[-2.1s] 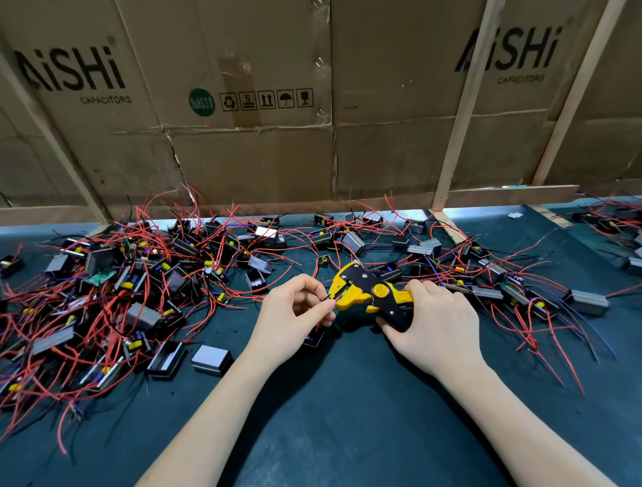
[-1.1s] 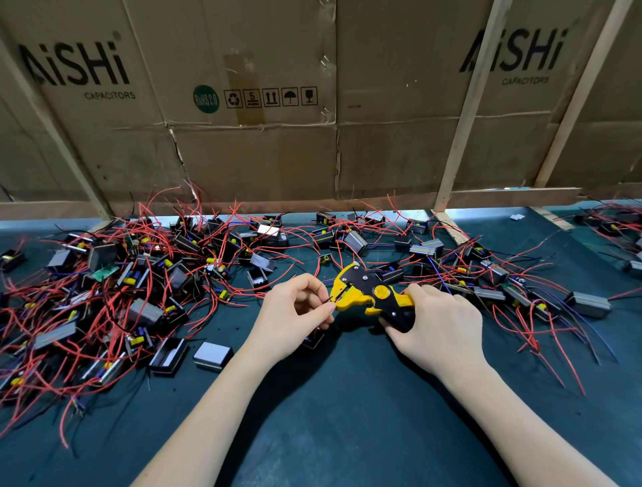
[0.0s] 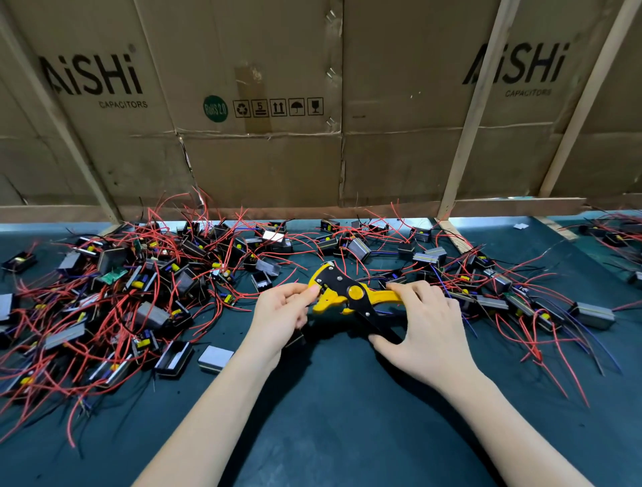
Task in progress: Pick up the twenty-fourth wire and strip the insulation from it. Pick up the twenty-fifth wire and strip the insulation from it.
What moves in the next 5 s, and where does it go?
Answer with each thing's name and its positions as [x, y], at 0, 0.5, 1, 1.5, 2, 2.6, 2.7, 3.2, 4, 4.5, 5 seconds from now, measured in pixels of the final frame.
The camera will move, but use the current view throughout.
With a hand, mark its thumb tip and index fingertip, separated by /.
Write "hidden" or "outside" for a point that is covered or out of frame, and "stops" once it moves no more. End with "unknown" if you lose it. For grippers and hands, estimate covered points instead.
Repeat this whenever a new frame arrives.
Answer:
yellow and black wire stripper: [353, 295] [373, 287] [387, 280] [376, 285] [371, 287] [370, 292] [370, 293] [390, 280] [476, 243] [478, 231] [452, 247]
black module with red and black wires: [295, 339] [311, 341] [312, 339] [313, 344] [314, 343] [314, 345] [315, 345] [319, 356] [449, 304] stops
left hand: [317, 288]/[319, 299] [316, 276]/[328, 286] [324, 304]/[327, 303] [327, 304]/[329, 308] [326, 303]/[326, 307] [327, 306]/[315, 304] [328, 306]/[310, 302] [340, 329]/[337, 307] [368, 316]/[371, 288] [176, 269]/[178, 250] [195, 278]/[179, 266]
right hand: [370, 336]/[388, 287] [389, 321]/[421, 302] [399, 309]/[436, 285] [394, 310]/[429, 287] [389, 310]/[425, 291] [388, 324]/[421, 312] [386, 325]/[420, 318] [401, 301]/[445, 282] [458, 262]/[486, 266] [454, 260]/[465, 259] [440, 268]/[426, 281]

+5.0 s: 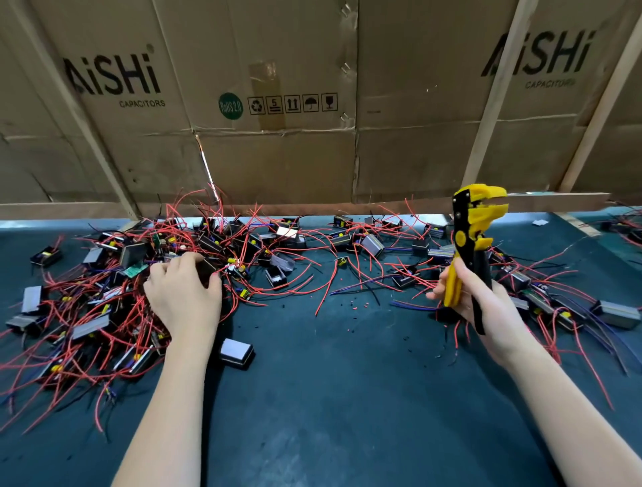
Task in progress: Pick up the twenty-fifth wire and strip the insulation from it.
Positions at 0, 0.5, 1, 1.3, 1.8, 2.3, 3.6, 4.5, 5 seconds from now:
yellow and black wire stripper: [469, 243] [455, 242] [443, 249] [420, 262] [404, 274] [394, 280] [396, 283] [408, 280] [391, 289]
black module with red and black wires: [204, 272] [284, 255] [340, 333] [344, 338] [340, 346] [345, 353] [339, 353] [321, 349] [323, 354]
left hand: [212, 273]/[197, 261] [289, 246]/[290, 237] [340, 320]/[339, 310] [354, 311]/[355, 314] [353, 298]/[353, 310] [345, 302]/[346, 311] [345, 302]/[345, 314] [348, 320]/[347, 319] [343, 306]/[343, 313]
right hand: [457, 265]/[442, 277] [442, 280]/[429, 280] [424, 283]/[432, 286] [420, 290]/[449, 271] [416, 300]/[455, 267] [412, 303]/[445, 284] [412, 308]/[449, 297] [423, 307]/[456, 285] [405, 313]/[438, 290]

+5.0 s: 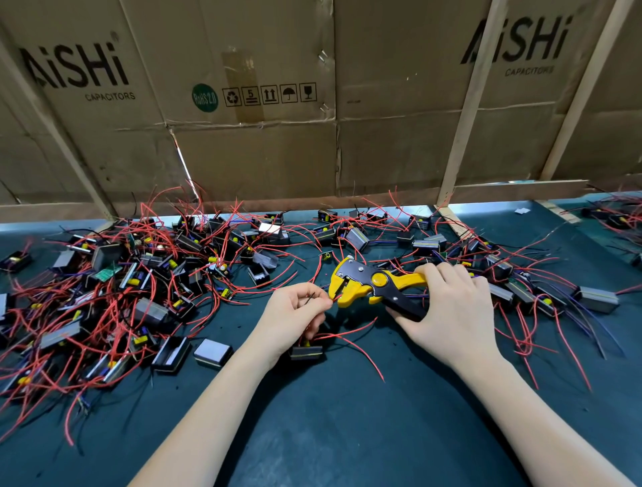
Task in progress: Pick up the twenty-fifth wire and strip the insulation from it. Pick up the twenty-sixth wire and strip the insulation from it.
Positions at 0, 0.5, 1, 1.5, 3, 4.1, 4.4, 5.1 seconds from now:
yellow and black wire stripper: [375, 282] [373, 281] [373, 284] [416, 255] [458, 241] [478, 228] [469, 227] [447, 234]
black module with red and black wires: hidden hidden hidden hidden hidden [240, 252] [299, 315] [292, 319]
left hand: [326, 302]/[327, 309] [323, 302]/[326, 309] [323, 304]/[327, 312] [313, 301]/[300, 314] [145, 267]/[163, 254] [248, 258]/[246, 234] [320, 319]/[312, 306] [290, 284]/[284, 295]
right hand: [390, 306]/[422, 282] [392, 307]/[425, 287] [394, 315]/[425, 305] [420, 283]/[462, 267] [435, 254]/[434, 267] [449, 252]/[438, 254] [442, 257]/[434, 257] [427, 264]/[422, 264]

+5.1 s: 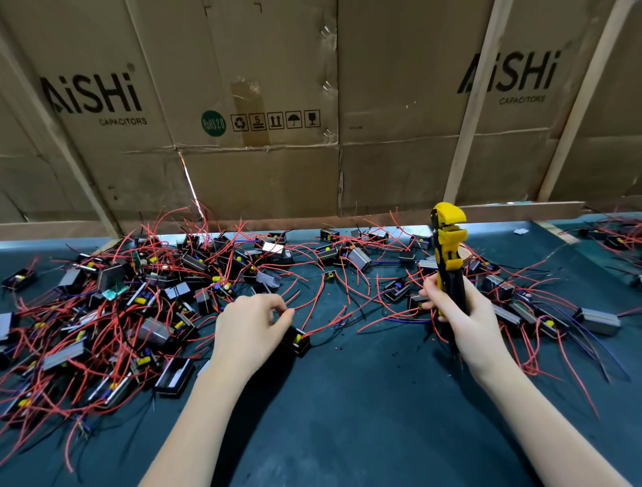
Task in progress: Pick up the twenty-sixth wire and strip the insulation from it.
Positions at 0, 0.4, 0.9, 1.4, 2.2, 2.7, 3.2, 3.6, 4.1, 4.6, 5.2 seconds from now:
yellow and black wire stripper: [448, 257] [440, 261] [438, 261] [394, 285] [379, 306] [371, 310] [370, 312] [382, 304] [376, 305] [371, 310] [396, 295]
black module with red and black wires: [295, 340] [279, 361] [275, 347] [289, 351] [300, 354] [302, 352] [303, 352] [305, 353] [306, 356] [304, 357] [302, 361]
left hand: [294, 305]/[287, 316] [307, 324]/[279, 338] [295, 315]/[289, 317] [307, 326]/[309, 320] [327, 332]/[329, 325] [326, 327]/[324, 327] [325, 326]/[324, 326] [325, 331]/[325, 325] [331, 327]/[331, 329] [329, 330]/[327, 335] [334, 351]/[325, 339]
right hand: [429, 286]/[424, 286] [416, 287]/[418, 290] [417, 292]/[422, 294] [394, 317]/[416, 290] [395, 341]/[421, 317] [385, 343]/[412, 319] [382, 341]/[412, 331] [397, 336]/[424, 311] [385, 331]/[413, 311] [382, 334]/[409, 323] [404, 324]/[433, 301]

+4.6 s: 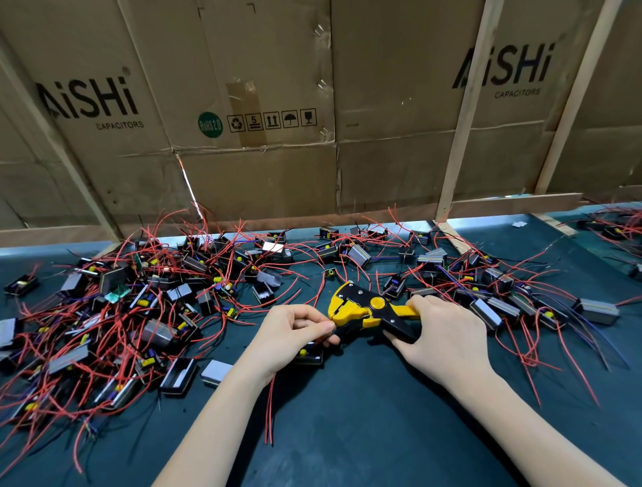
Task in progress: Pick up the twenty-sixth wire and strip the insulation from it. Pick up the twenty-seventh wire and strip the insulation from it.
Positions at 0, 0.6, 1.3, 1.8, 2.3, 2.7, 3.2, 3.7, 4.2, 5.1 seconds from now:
yellow and black wire stripper: [372, 306] [396, 290] [427, 265] [480, 239] [440, 255] [442, 255] [446, 253] [419, 268] [410, 272] [379, 297]
black module with red and black wires: [307, 354] [305, 358] [392, 334] [448, 327] [448, 327] [448, 327] [448, 327] hidden hidden hidden
black module with red and black wires: hidden hidden hidden hidden hidden [194, 282] [348, 358] [361, 359] [327, 340] [324, 347]
left hand: [330, 327]/[329, 332] [336, 347]/[326, 336] [361, 324]/[370, 297] [176, 299]/[172, 299] [201, 319]/[194, 310] [209, 269]/[192, 247] [339, 319]/[335, 333] [329, 324]/[343, 326] [340, 320]/[342, 327] [334, 311]/[339, 331]
right hand: [383, 329]/[410, 318] [405, 319]/[433, 295] [428, 292]/[459, 273] [463, 263]/[447, 269] [424, 283]/[431, 291] [426, 281]/[437, 283] [428, 281]/[435, 280] [406, 300]/[416, 286] [408, 302]/[430, 284] [390, 323]/[418, 306]

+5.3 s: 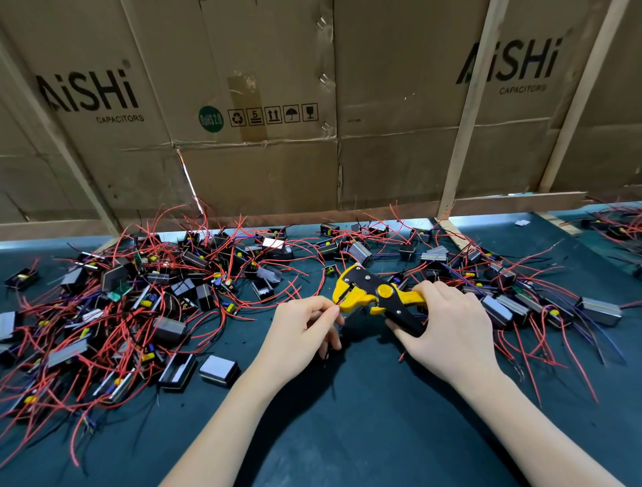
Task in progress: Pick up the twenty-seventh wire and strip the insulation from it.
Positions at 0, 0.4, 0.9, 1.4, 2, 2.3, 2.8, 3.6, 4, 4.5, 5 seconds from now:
yellow and black wire stripper: [379, 294] [378, 295] [381, 293] [377, 294] [378, 297] [390, 287] [393, 287] [392, 289] [390, 293] [385, 292] [380, 293]
left hand: [332, 308]/[338, 328] [333, 310]/[338, 330] [333, 313]/[339, 331] [331, 314]/[336, 333] [333, 314]/[336, 333] [333, 329]/[339, 330] [338, 320]/[342, 333] [338, 315]/[338, 317] [334, 311]/[336, 313] [337, 309]/[336, 315] [335, 307]/[330, 316]
right hand: [390, 321]/[418, 306] [395, 326]/[422, 318] [393, 320]/[420, 299] [390, 322]/[417, 308] [393, 323]/[419, 316] [398, 314]/[426, 295] [401, 314]/[429, 293] [400, 318]/[427, 296] [398, 320]/[426, 300] [395, 319]/[420, 300] [389, 320]/[414, 300]

